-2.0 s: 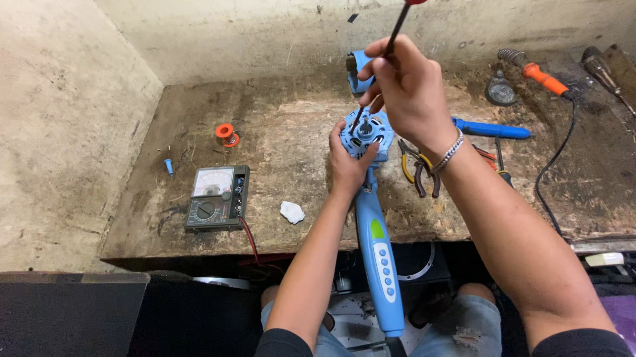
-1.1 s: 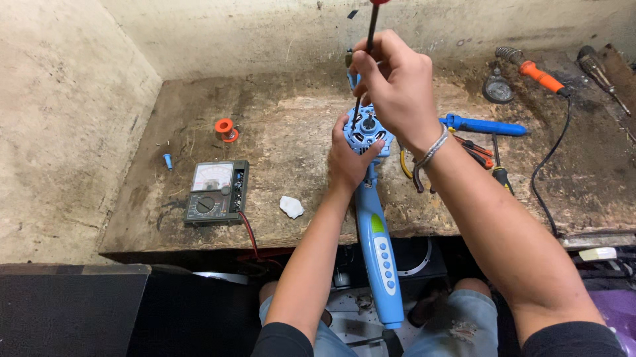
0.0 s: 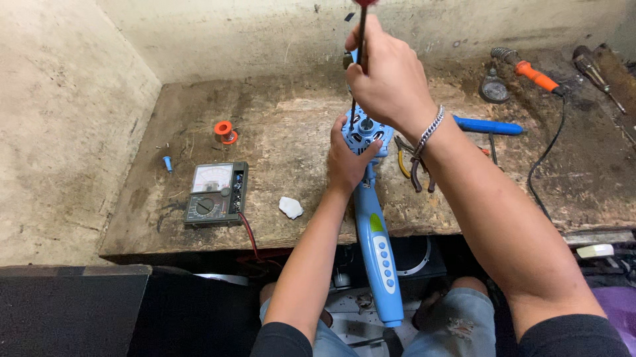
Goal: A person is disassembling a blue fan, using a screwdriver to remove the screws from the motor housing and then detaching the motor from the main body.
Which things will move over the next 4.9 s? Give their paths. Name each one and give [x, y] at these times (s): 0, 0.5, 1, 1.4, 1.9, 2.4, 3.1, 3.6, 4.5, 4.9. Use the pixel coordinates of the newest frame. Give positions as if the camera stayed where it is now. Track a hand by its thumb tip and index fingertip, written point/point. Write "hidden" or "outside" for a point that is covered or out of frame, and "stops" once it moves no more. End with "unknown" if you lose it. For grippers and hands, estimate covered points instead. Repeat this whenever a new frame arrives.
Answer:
long screwdriver with red and black handle: [361, 42] [370, 46] [364, 47] [388, 44] [402, 38] [411, 38] [392, 50] [408, 32] [407, 34] [388, 45]
left hand: [377, 141]/[344, 117] [377, 143]/[342, 118] [379, 141]/[344, 117] [378, 140]/[345, 116] [353, 125]/[356, 123] [355, 115]/[356, 111] stops
right hand: [361, 71]/[356, 46] [346, 65]/[362, 70] [358, 74]/[358, 62] [381, 67]/[377, 60] [392, 59]/[388, 56] [404, 59]/[399, 53] [381, 79]/[376, 79] [400, 51]/[400, 49] [391, 56]/[402, 55] [378, 68]/[379, 67]

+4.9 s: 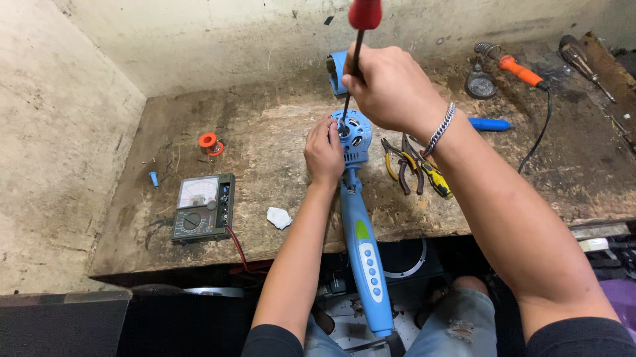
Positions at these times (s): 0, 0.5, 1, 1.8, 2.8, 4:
long screwdriver with red and black handle: [357, 55] [371, 47] [370, 61] [369, 53] [354, 44] [356, 45]
left hand: [332, 126]/[334, 119] [337, 126]/[339, 121] [338, 126]/[341, 121] [336, 126]/[341, 121] [336, 123]/[338, 120] [339, 113]/[341, 108]
right hand: [349, 78]/[350, 77] [360, 58]/[372, 58] [360, 58]/[376, 61] [365, 70]/[365, 72] [336, 37]/[366, 60] [363, 56]/[352, 51]

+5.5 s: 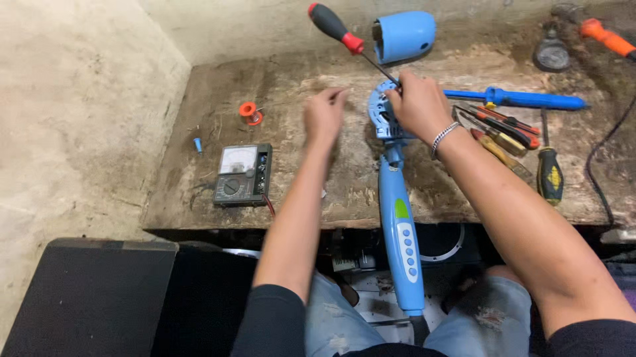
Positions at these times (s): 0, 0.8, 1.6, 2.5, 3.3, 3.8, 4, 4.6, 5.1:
long screwdriver with red and black handle: [368, 60] [421, 9] [474, 19] [435, 17] [425, 15] [433, 23] [442, 21] [503, 5] [381, 71]
round blue vented motor cover plate: [388, 111] [396, 110] [401, 110] [399, 110] [399, 109] [398, 109] [399, 109] [412, 111] [399, 113]
left hand: [346, 93]/[344, 90] [405, 145]/[385, 85] [410, 143]/[402, 93] [409, 145]/[395, 94] [408, 144]/[395, 93] [408, 145]/[395, 93] [410, 142]/[395, 91] [401, 117]/[398, 108] [389, 118]/[386, 105]
right hand: [390, 91]/[403, 94] [425, 45]/[422, 57] [444, 44]/[454, 36] [417, 37]/[417, 35] [410, 49]/[414, 56] [407, 58]/[414, 47] [426, 50]/[422, 32] [469, 14]/[459, 22] [407, 92]/[420, 95]

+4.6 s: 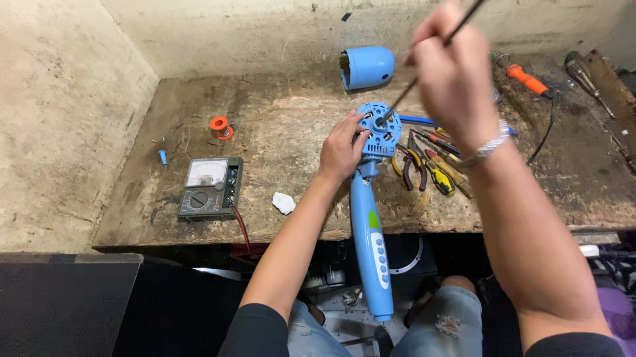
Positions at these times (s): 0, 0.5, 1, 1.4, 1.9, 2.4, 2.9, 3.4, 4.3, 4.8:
long screwdriver with red and black handle: [447, 42] [355, 92] [356, 92] [368, 59] [461, 35] [451, 36] [426, 36] [422, 37] [411, 32] [431, 33]
left hand: [368, 133]/[365, 125] [358, 134]/[354, 122] [237, 145]/[237, 146] [387, 144]/[369, 104] [385, 142]/[369, 107] [385, 142]/[364, 97] [388, 142]/[365, 97] [389, 144]/[366, 98] [388, 143]/[365, 98] [387, 139]/[373, 111]
right hand: [422, 47]/[415, 52] [372, 112]/[383, 115] [366, 112]/[377, 114] [374, 87]/[379, 90] [434, 37]/[431, 47] [419, 45]/[423, 51] [394, 54]/[408, 77] [389, 47]/[398, 55] [384, 49]/[398, 58] [413, 52]/[415, 33]

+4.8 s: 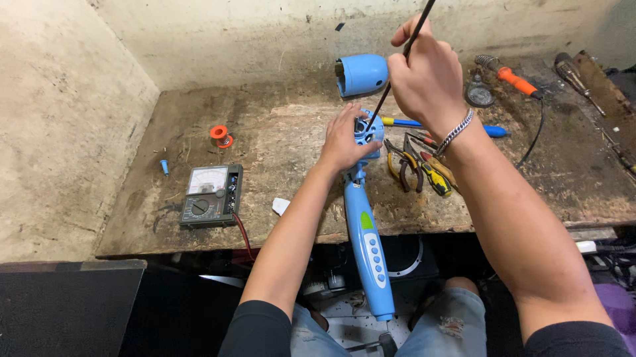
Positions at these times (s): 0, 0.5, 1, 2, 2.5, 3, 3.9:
long screwdriver with red and black handle: [410, 43] [436, 45] [407, 152] stops
blue fan body with motor: [362, 218] [361, 218] [362, 218] [363, 218] [364, 218] [362, 220] [333, 218]
round blue vented motor cover plate: [367, 132] [363, 133] [368, 124] [239, 141] [216, 145] [213, 150] [213, 150]
left hand: [381, 143]/[367, 117] [369, 135]/[364, 118] [371, 129]/[363, 112] [242, 138]/[229, 133] [219, 142]/[199, 143] [367, 139]/[340, 119] [300, 147]/[298, 146]
right hand: [401, 60]/[402, 43] [438, 68]/[438, 79] [356, 160]/[374, 140] [346, 168]/[375, 133] [347, 167]/[376, 133] [344, 175]/[367, 139] [363, 180]/[362, 170]

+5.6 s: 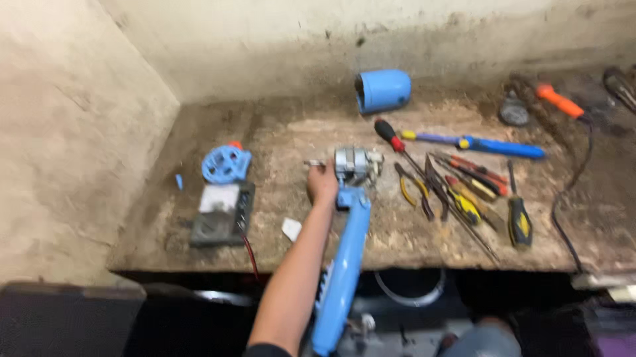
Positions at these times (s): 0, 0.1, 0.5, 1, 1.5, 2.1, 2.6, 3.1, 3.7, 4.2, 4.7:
long screwdriver with red and black handle: [421, 174] [421, 174] [412, 167] [522, 179] [448, 159] [422, 194] [467, 128] [356, 123] [359, 120] [345, 129] hidden
blue fan body with motor: [351, 243] [346, 234] [343, 223] [341, 228] [343, 230] [341, 229] [342, 209] stops

